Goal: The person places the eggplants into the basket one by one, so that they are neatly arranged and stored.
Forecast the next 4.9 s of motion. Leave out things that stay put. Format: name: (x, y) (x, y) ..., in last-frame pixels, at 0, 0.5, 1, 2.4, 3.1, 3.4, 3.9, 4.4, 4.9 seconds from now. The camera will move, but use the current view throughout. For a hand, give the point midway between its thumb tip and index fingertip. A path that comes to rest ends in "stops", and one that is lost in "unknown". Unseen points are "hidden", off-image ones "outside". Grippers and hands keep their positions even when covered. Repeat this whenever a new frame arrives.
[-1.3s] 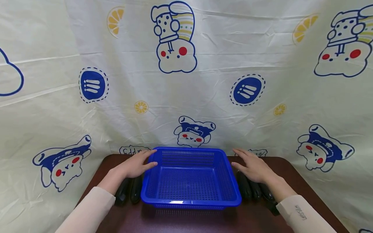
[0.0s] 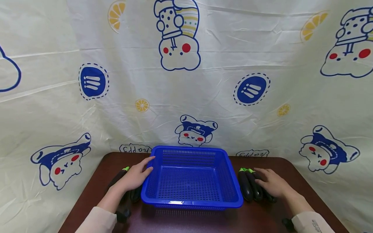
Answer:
dark purple eggplant: (265, 187) (265, 187) (266, 186) (263, 181) (257, 174) (253, 171) (245, 169) (235, 167) (228, 168)
right hand: (260, 173) (261, 176) (263, 178) (263, 174) (254, 168) (249, 165) (243, 163) (233, 161) (226, 163)

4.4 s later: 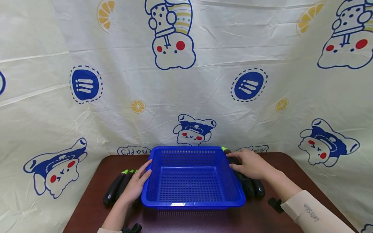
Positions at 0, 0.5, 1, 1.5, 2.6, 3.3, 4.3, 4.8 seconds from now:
dark purple eggplant: (235, 165) (228, 167) (221, 172) (218, 177) (216, 185) stops
right hand: (233, 159) (226, 161) (219, 166) (216, 172) (216, 179) (216, 179) (215, 178) (218, 170)

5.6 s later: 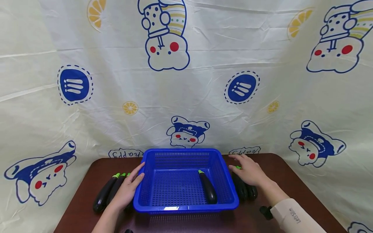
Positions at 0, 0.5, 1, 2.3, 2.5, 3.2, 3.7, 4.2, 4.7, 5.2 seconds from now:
dark purple eggplant: (249, 186) (249, 186) (248, 183) (248, 181) (249, 180) (243, 174) (237, 169) (230, 167) (220, 170) (212, 173)
right hand: (235, 160) (245, 168) (248, 173) (249, 173) (249, 173) (243, 168) (237, 163) (229, 162) (219, 164) (212, 169)

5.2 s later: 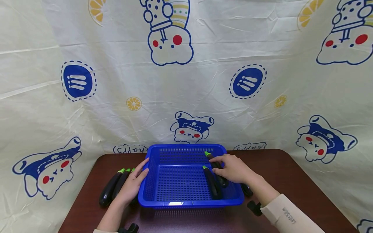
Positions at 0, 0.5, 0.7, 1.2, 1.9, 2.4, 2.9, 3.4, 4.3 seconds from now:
dark purple eggplant: (217, 170) (211, 172) (209, 174) (205, 179) (205, 183) stops
right hand: (216, 165) (211, 168) (209, 171) (205, 175) (206, 179) (207, 178) (207, 178) (207, 177) (215, 165)

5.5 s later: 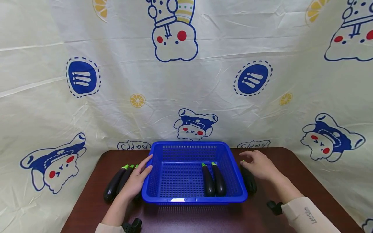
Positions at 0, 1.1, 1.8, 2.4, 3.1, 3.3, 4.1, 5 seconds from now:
dark purple eggplant: (248, 178) (248, 176) (247, 166) (240, 160) (230, 160) (226, 161) (208, 166) (198, 175)
right hand: (244, 158) (247, 171) (244, 161) (238, 155) (227, 157) (224, 158) (208, 165) (198, 174)

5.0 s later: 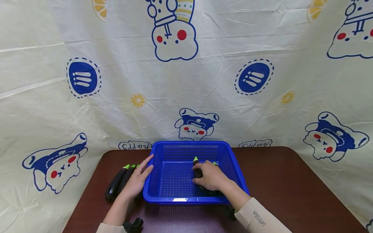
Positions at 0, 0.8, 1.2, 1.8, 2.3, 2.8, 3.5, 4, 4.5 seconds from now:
right hand: (199, 174) (198, 178) (199, 179) (198, 177) (200, 173) (203, 170) (214, 165) (225, 159) (237, 158)

